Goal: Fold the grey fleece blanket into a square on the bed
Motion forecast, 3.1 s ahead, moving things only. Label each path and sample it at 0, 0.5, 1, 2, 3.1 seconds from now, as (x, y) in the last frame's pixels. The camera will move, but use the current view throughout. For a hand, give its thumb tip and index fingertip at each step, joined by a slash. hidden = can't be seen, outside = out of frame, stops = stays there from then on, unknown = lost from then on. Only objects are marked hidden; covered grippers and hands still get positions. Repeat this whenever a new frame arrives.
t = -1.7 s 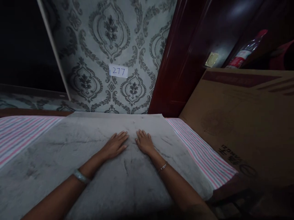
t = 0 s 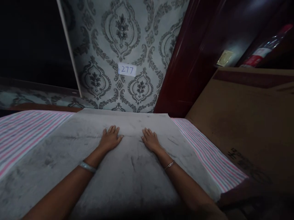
grey fleece blanket: (123, 156) (123, 156) (123, 156) (123, 156) (122, 164)
left hand: (122, 136)/(119, 129) (120, 136)/(119, 129) (121, 136)/(119, 128) (120, 136)/(119, 128) (58, 142)/(54, 138)
right hand: (142, 137)/(142, 131) (136, 129)/(135, 123) (166, 124)/(167, 121) (173, 141)/(174, 135) (183, 145)/(186, 143)

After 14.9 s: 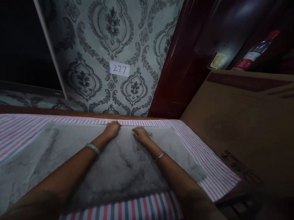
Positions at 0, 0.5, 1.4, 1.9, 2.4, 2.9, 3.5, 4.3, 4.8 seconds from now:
grey fleece blanket: (108, 158) (111, 156) (103, 156) (126, 155) (130, 152) (131, 151) (120, 158) (120, 158) (115, 163)
left hand: (119, 128)/(120, 128) (119, 125)/(119, 126) (126, 137)/(127, 130) (149, 141)/(149, 132) (152, 141)/(151, 133) (151, 141)/(151, 133) (151, 141)/(151, 133) (135, 144)/(134, 136) (48, 139)/(43, 134)
right hand: (134, 134)/(132, 130) (134, 128)/(133, 127) (161, 134)/(159, 130) (202, 161)/(199, 156) (206, 171)/(200, 165) (201, 163)/(197, 157) (169, 132)/(170, 128) (153, 139)/(153, 133) (153, 139)/(153, 133)

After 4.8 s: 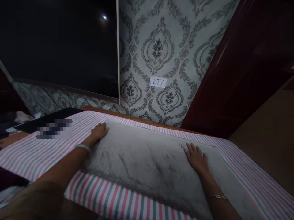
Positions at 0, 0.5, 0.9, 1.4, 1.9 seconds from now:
left hand: (108, 128)/(106, 124) (105, 123)/(103, 125) (104, 125)/(103, 125) (87, 141)/(84, 143) (84, 141)/(79, 144)
right hand: (186, 150)/(187, 144) (186, 150)/(187, 144) (186, 150)/(187, 144) (187, 150)/(188, 145) (207, 169)/(209, 162)

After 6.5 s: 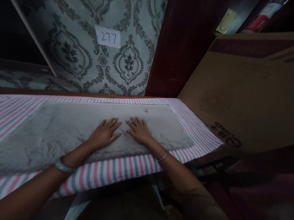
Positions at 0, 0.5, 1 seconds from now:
left hand: (119, 135)/(121, 124) (59, 143)/(58, 131) (31, 149)/(24, 139)
right hand: (127, 131)/(126, 122) (170, 135)/(170, 127) (176, 138)/(179, 131)

